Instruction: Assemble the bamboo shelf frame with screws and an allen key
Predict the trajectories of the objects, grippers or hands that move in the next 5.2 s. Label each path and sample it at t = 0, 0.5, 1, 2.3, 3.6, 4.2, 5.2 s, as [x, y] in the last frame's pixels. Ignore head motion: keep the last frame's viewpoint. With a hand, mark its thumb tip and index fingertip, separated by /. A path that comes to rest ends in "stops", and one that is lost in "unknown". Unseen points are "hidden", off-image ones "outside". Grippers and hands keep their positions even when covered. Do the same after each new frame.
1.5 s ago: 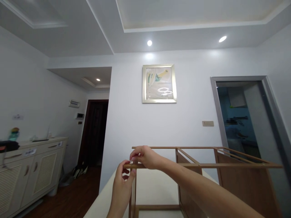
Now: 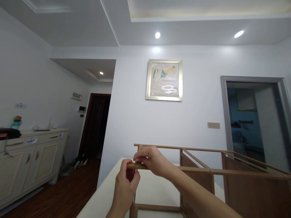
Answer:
small silver allen key: [135, 161] [134, 161] [136, 158] [184, 148] [201, 167] stops
left hand: [137, 170]/[134, 165] [137, 170]/[134, 164] [137, 170]/[134, 165] [133, 166]/[126, 152] [200, 174]/[194, 168] [201, 173]/[195, 168] [199, 174]/[193, 168]
right hand: [140, 159]/[133, 164] [139, 159]/[133, 165] [138, 159]/[134, 159] [184, 146]/[183, 150] [203, 164]/[199, 169] stops

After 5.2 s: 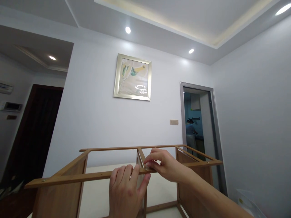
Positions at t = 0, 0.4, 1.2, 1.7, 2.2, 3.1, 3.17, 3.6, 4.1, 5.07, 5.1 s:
small silver allen key: [146, 165] [142, 164] [131, 162] [186, 153] [205, 172] [207, 169] [207, 170] [205, 173] [204, 173] [208, 172] [207, 172]
left hand: [144, 173]/[140, 168] [139, 171]/[134, 167] [129, 168]/[124, 166] [124, 167]/[121, 165] [208, 187]/[203, 175] [202, 182]/[208, 180] [201, 182]/[208, 183] [199, 184]/[209, 187] [200, 186]/[209, 191] stops
right hand: [149, 163]/[144, 166] [147, 161]/[140, 166] [135, 158]/[132, 162] [187, 153]/[182, 156] [211, 168]/[204, 173] [212, 166]/[207, 170] [213, 167]/[207, 171] [211, 171]/[205, 176] [206, 168]/[201, 173] [215, 169]/[209, 175] [215, 168]/[209, 175]

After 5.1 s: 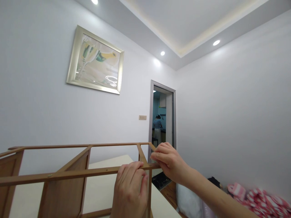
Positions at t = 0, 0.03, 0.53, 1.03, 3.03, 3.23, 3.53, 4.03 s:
small silver allen key: [151, 159] [151, 159] [149, 161] [149, 160] outside outside outside outside
left hand: [141, 173]/[147, 176] [142, 173]/[147, 176] [141, 173]/[147, 177] [141, 173]/[147, 177] outside unknown
right hand: [157, 155]/[152, 162] [157, 155]/[152, 162] [154, 155]/[149, 162] [153, 157]/[148, 163] outside outside outside outside

